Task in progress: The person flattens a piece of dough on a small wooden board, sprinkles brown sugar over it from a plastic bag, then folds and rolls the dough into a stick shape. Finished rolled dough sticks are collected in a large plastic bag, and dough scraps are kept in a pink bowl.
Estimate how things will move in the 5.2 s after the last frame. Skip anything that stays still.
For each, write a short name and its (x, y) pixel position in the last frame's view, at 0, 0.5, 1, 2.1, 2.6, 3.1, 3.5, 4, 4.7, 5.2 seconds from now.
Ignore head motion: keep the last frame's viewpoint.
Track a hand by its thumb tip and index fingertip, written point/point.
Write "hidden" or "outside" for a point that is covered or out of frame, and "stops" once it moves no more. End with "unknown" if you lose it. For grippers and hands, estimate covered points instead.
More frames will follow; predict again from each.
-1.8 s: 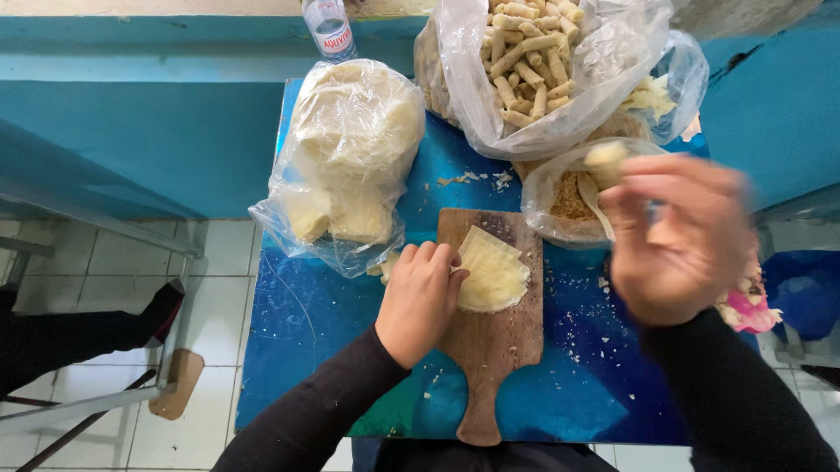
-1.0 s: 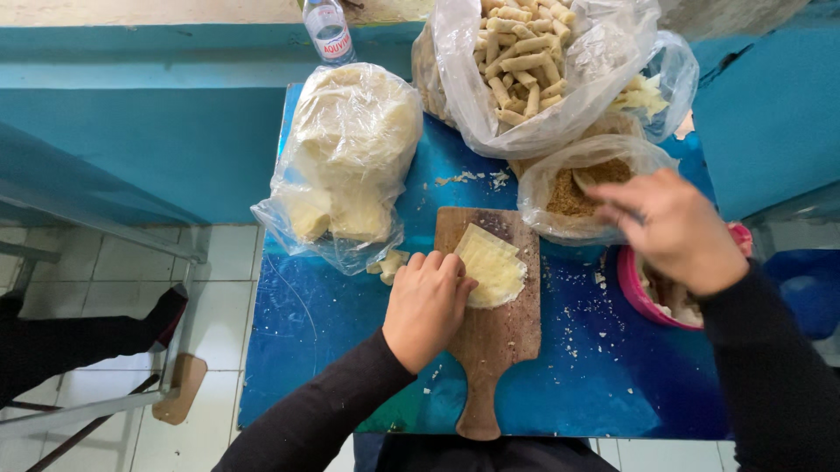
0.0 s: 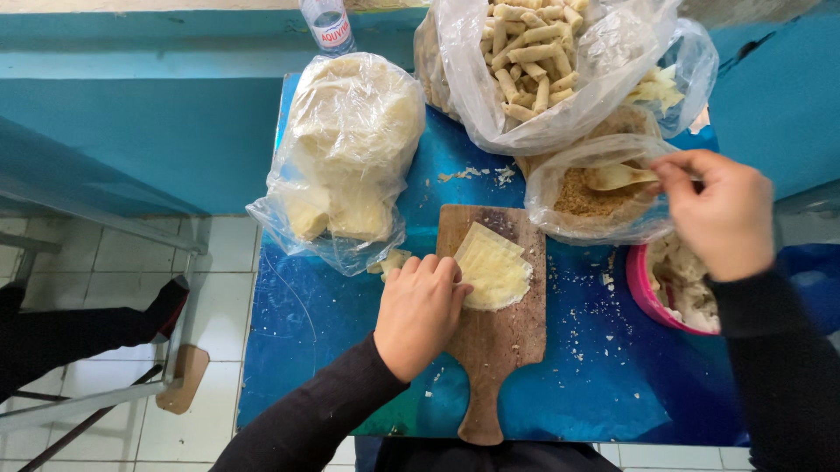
white plastic spoon: (626, 176) (544, 253) (514, 294) (603, 211) stops
torn dough scrap: (392, 262) (392, 262) (403, 262) (479, 282) (451, 243) (424, 257) (405, 267) stops
left hand: (467, 289)/(454, 284) (462, 290)/(450, 283) (391, 272)/(394, 266) (491, 302)/(489, 277) (446, 264)/(454, 253) (421, 262)/(429, 235) (483, 292)/(481, 284) (476, 293)/(475, 289) (460, 297)/(452, 295) (485, 294)/(480, 280)
right hand: (664, 162)/(658, 162) (589, 243)/(578, 238) (564, 337)/(534, 311) (507, 300)/(506, 283) (518, 283)/(515, 264) (504, 288)/(501, 278) (507, 288)/(504, 275) (508, 283)/(508, 273) (525, 291)/(536, 285) (519, 294)/(529, 285)

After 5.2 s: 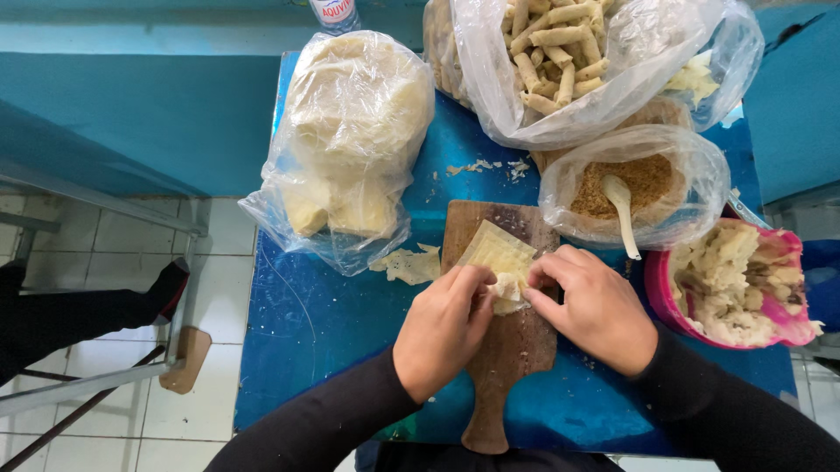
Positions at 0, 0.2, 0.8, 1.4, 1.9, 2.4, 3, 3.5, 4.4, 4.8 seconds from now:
thin dough wrapper: (500, 265) (500, 264) (497, 262) (498, 260) (499, 259) (500, 262) (497, 255) (497, 255) (495, 249) (493, 247)
left hand: (493, 296)/(488, 280) (495, 290)/(498, 276) (489, 306)/(505, 289) (499, 313)/(499, 291) (493, 289)/(491, 287) (493, 287)/(489, 286) (496, 286)/(490, 278) (486, 288)/(491, 280) (474, 281)/(484, 273) (478, 270)/(481, 265)
right hand: (528, 294)/(539, 286) (528, 293)/(536, 284) (527, 284)/(523, 267) (519, 289)/(518, 280) (517, 300)/(514, 280) (531, 302)/(512, 265) (510, 280)/(522, 276) (520, 290)/(506, 277) (509, 271)/(508, 263) (516, 268)/(502, 257)

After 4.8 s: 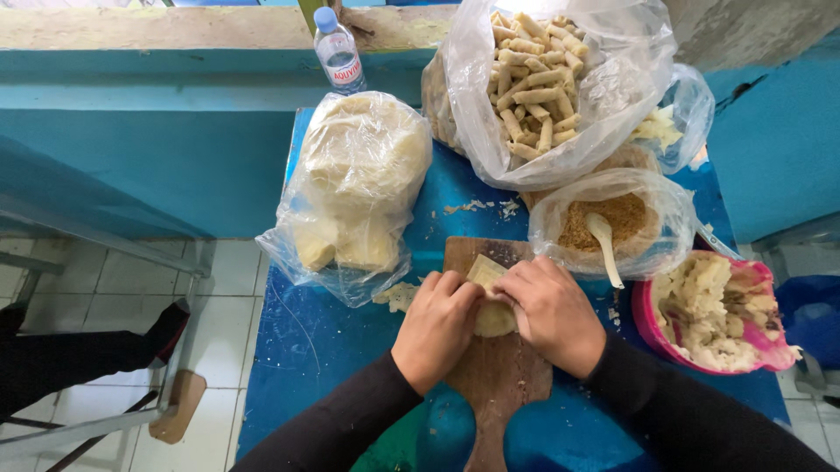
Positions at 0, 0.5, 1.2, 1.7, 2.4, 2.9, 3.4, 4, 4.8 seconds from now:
white plastic spoon: (605, 245) (605, 245) (605, 245) (604, 236) (633, 208) (568, 270) (515, 317) (602, 237) (602, 237)
thin dough wrapper: (490, 281) (489, 265) (536, 169) (588, 63) stops
torn dough scrap: (396, 296) (396, 296) (396, 296) (396, 296) (416, 296) (428, 295) (461, 290) (495, 322) hidden
left hand: (475, 303)/(479, 298) (472, 304)/(473, 267) (431, 289)/(426, 291) (461, 295)/(453, 295) (457, 306)/(446, 305) (407, 302)/(414, 293) (446, 288)/(442, 282) (488, 318)/(495, 302) (427, 301)/(439, 287)
right hand: (511, 300)/(498, 290) (506, 284)/(487, 264) (615, 161)/(625, 123) (624, 272)/(594, 246) (667, 191)/(656, 194) (610, 257)/(596, 255) (565, 349)/(536, 339) (519, 317)/(515, 280) (518, 300)/(510, 288)

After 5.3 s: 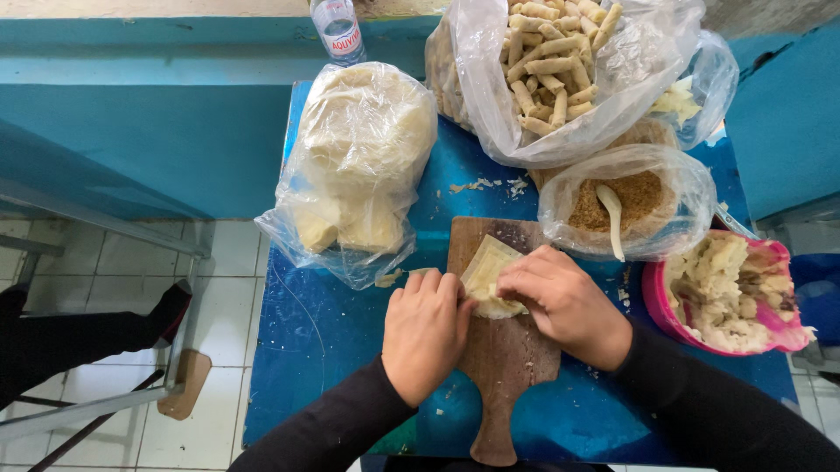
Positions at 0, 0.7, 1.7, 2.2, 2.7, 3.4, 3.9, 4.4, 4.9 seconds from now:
left hand: (473, 304)/(458, 299) (483, 300)/(477, 292) (483, 312)/(498, 297) (505, 325)/(495, 307) (488, 294)/(488, 284) (497, 302)/(493, 287) (493, 292)/(493, 286) (488, 289)/(492, 282) (485, 292)/(488, 282)
right hand: (522, 302)/(503, 289) (532, 293)/(545, 285) (519, 306)/(511, 292) (518, 303)/(514, 292) (511, 287)/(518, 279) (516, 303)/(510, 282) (512, 297)/(508, 281) (516, 279)/(510, 272) (515, 278)/(507, 268)

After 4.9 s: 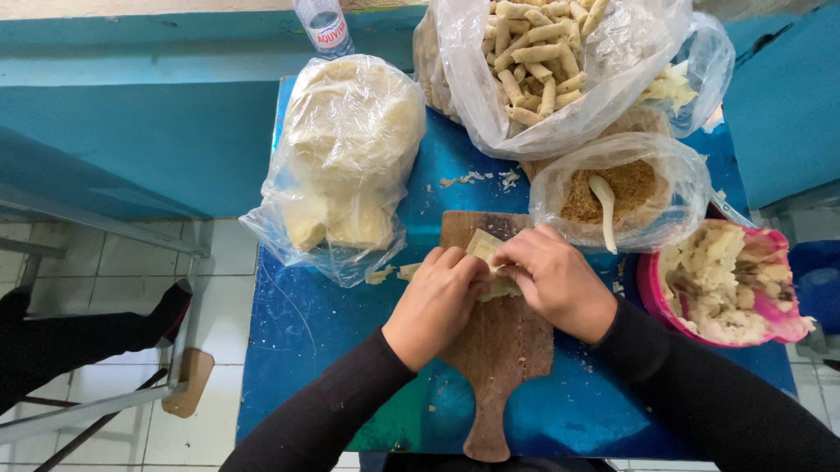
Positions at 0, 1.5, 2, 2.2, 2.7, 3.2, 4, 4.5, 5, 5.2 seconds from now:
white plastic spoon: (606, 207) (606, 207) (606, 207) (606, 207) (606, 207) (606, 207) (606, 207) (613, 185) (632, 178) (641, 175)
thin dough wrapper: (488, 258) (481, 240) (585, 43) (509, 39) stops
thin dough wrapper: hidden (481, 272) (481, 272) (481, 272) (481, 272) (481, 272) (502, 267) (533, 271) (504, 262) (504, 262)
torn dough scrap: (408, 271) hidden hidden hidden (421, 272) (489, 281) hidden hidden hidden hidden
left hand: (479, 287)/(481, 277) (462, 271)/(455, 259) (449, 267)/(441, 267) (434, 269)/(433, 269) (403, 270)/(408, 266) (472, 288)/(474, 269) (489, 275)/(488, 265) (523, 257)/(535, 247) (494, 274)/(491, 264) (496, 280)/(493, 274)
right hand: (508, 272)/(500, 262) (490, 249)/(481, 231) (562, 90)/(621, 27) (614, 113)/(637, 81) (598, 276)/(610, 248) (506, 273)/(503, 261) (603, 253)/(589, 232) (619, 213)/(612, 187) (646, 165)/(647, 159) (670, 159)/(664, 160)

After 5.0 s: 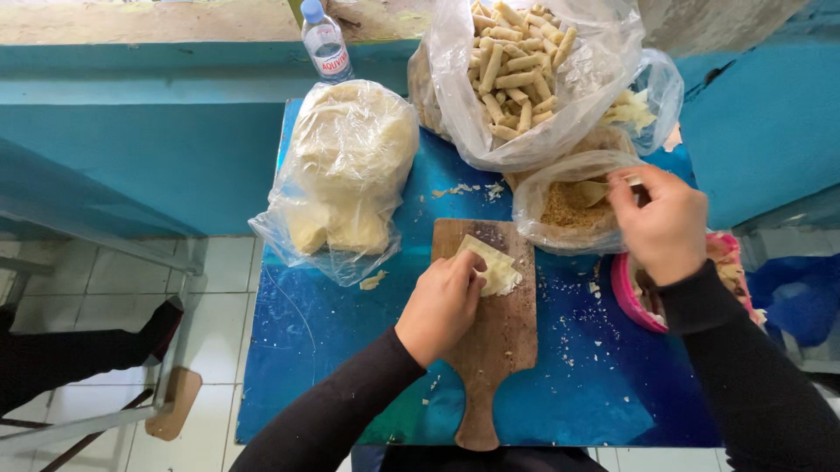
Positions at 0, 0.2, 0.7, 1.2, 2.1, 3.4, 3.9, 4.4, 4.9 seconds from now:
white plastic spoon: (604, 190) (612, 189) (598, 213) (529, 253) (515, 266) (574, 210) stops
left hand: (482, 279)/(479, 269) (484, 284)/(482, 278) (459, 280)/(460, 275) (452, 276)/(453, 270) (466, 283)/(463, 281) (481, 278)/(486, 262) (476, 287)/(488, 266) (464, 277)/(466, 268) (460, 283)/(448, 282)
right hand: (616, 179)/(617, 174) (637, 173)/(632, 175) (640, 205)/(627, 201) (562, 240)/(550, 239) (541, 262)/(533, 257) (517, 280)/(522, 271) (507, 277)/(513, 263) (491, 278)/(499, 264) (491, 283)/(496, 276)

